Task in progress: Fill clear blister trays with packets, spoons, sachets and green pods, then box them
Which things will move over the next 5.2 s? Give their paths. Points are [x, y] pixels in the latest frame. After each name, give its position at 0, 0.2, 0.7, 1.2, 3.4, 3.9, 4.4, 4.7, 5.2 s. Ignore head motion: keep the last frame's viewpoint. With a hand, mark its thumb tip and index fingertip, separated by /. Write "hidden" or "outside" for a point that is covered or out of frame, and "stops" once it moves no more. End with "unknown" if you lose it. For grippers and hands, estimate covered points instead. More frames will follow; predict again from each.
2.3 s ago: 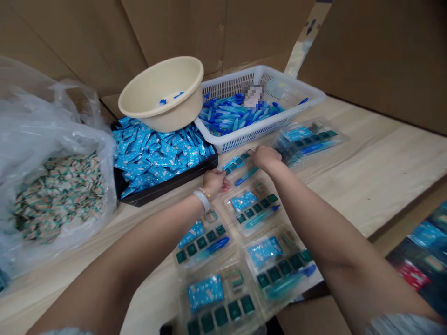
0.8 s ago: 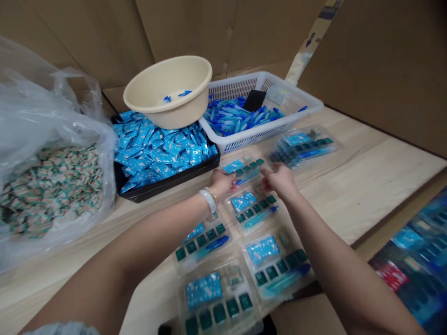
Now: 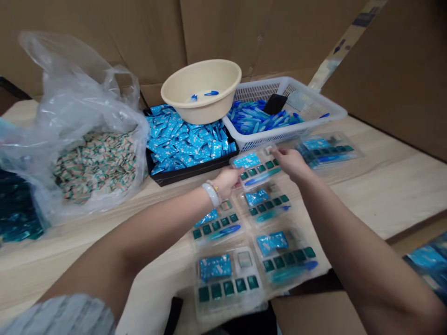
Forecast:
filled clear blister tray: [256, 168] [236, 195] [200, 224] [196, 227] [300, 231] [277, 214] [215, 301] [195, 314] [201, 304]
left hand: [244, 169]/[243, 171] [222, 197]/[218, 199] [185, 231]/[185, 223] [180, 230]/[180, 221] [299, 243]/[272, 212] [279, 210]/[277, 206] [193, 302]/[205, 290] [171, 320]/[190, 293] [181, 300]/[193, 293]
right hand: [270, 150]/[271, 157] [253, 173]/[258, 182] [219, 210]/[225, 218] [219, 225]/[219, 227] [337, 217]/[319, 200] [295, 196]/[285, 199] [242, 280]/[232, 262] [224, 302]/[215, 273] [226, 293]/[217, 270]

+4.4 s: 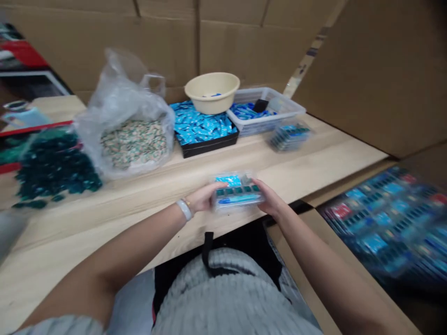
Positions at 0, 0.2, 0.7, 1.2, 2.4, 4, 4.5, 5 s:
filled clear blister tray: [237, 192] [223, 199] [225, 202] [231, 207] [311, 149] outside outside outside
left hand: [228, 184]/[232, 186] [219, 190]/[224, 188] [220, 190]/[224, 191] [221, 197]/[222, 190] [291, 148]/[277, 151] [423, 183]/[398, 189] [419, 214]/[399, 203] [418, 212]/[398, 206]
right hand: [250, 179]/[243, 179] [243, 187]/[234, 185] [242, 188]/[234, 188] [250, 195]/[240, 188] [307, 157]/[303, 159] outside outside outside

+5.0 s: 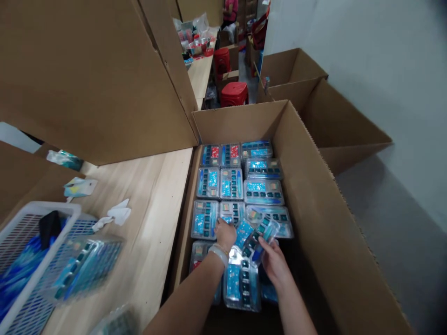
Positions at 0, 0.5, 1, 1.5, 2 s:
filled clear blister tray: [254, 238] [247, 234] [225, 223] [219, 234] [171, 277]
filled clear blister tray: [231, 214] [211, 226] [182, 242] outside outside
short stack of filled blister trays: [115, 324] [115, 324] [115, 324] [115, 324] outside
right hand: [260, 238]/[260, 231] [255, 234]/[255, 228] [233, 216]/[237, 213] [221, 227]/[230, 222] outside/[120, 323]

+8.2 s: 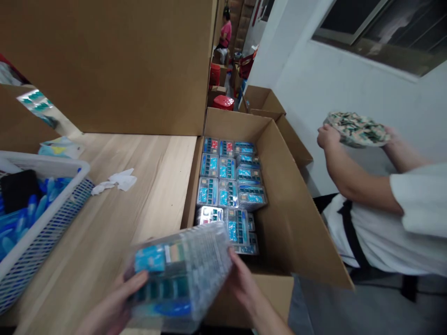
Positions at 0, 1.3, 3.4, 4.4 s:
stack of filled blister trays: [180, 276] [257, 217] hidden [254, 218]
left hand: [150, 267]/[154, 251] [252, 211]/[250, 207] [237, 247]/[243, 221] outside
right hand: [230, 250]/[224, 247] [274, 226]/[269, 222] unknown

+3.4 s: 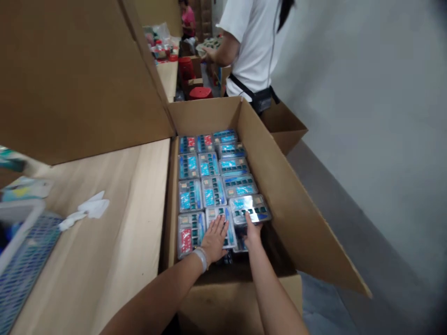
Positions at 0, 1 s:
left hand: [228, 254]/[231, 222] outside

